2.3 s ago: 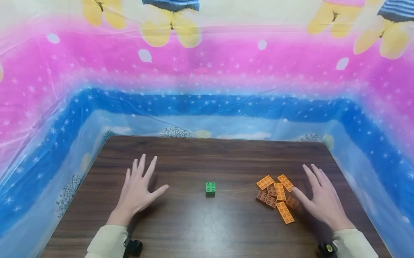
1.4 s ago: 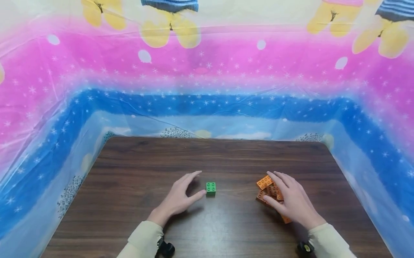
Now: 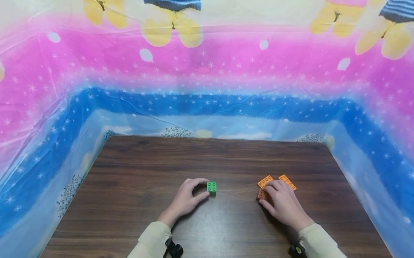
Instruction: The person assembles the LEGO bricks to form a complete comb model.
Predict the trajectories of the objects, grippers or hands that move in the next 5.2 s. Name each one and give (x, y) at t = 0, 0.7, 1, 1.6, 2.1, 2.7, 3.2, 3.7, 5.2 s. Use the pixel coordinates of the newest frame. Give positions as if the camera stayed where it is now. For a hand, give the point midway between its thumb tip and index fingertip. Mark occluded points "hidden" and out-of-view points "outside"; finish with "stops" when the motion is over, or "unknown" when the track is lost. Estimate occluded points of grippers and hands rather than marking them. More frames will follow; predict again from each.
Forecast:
brown square LEGO brick: (262, 194) (256, 188) (250, 187) (242, 184) (231, 183) (219, 183) (215, 184) stops
right hand: (255, 193) (248, 186) (244, 184) (236, 180) (227, 180) (215, 181) (211, 181) stops

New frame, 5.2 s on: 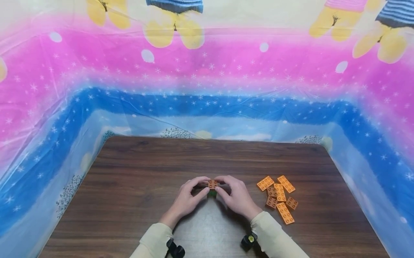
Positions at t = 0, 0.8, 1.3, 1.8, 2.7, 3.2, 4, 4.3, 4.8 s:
right hand: (211, 181) (210, 181) (216, 182) (236, 182) (253, 181) (255, 181) (253, 181) (253, 181) (254, 176)

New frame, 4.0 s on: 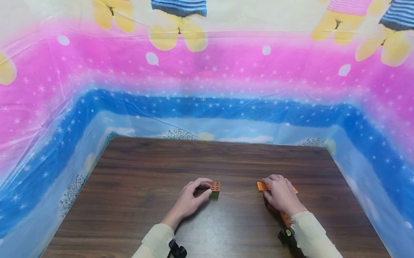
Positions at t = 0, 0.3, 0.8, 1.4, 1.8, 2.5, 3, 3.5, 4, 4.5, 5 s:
orange rectangular LEGO plate: (265, 186) (264, 184) (265, 180) (264, 176) (257, 177) (245, 180) (236, 183) (227, 184) (221, 185) stops
right hand: (255, 184) (255, 183) (256, 178) (255, 175) (248, 174) (236, 177) (228, 180) (220, 182) (214, 182) (212, 183) (211, 182)

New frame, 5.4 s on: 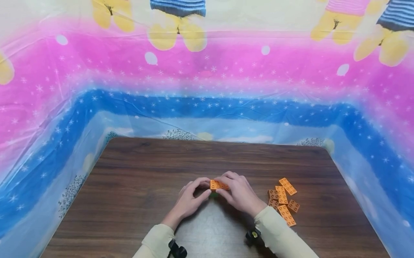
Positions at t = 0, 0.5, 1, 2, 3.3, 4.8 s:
right hand: (210, 182) (210, 183) (210, 182) (211, 182) (211, 182) (263, 186)

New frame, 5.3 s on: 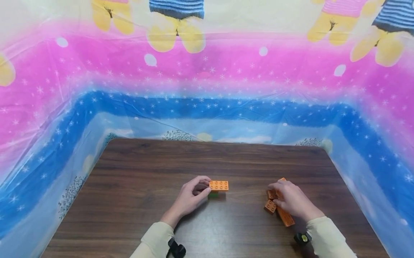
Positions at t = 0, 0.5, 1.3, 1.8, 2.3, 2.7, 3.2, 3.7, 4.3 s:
brown square LEGO brick: (272, 194) (273, 193) (270, 185) (263, 184) (255, 183) (248, 182) (240, 180) (232, 180) (222, 181)
right hand: (264, 191) (264, 192) (261, 184) (254, 182) (248, 182) (242, 180) (234, 179) (227, 179) (218, 180)

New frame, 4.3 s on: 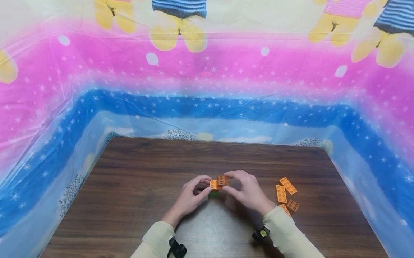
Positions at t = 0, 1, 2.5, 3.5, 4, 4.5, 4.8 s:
brown square LEGO brick: (223, 181) (217, 181) stops

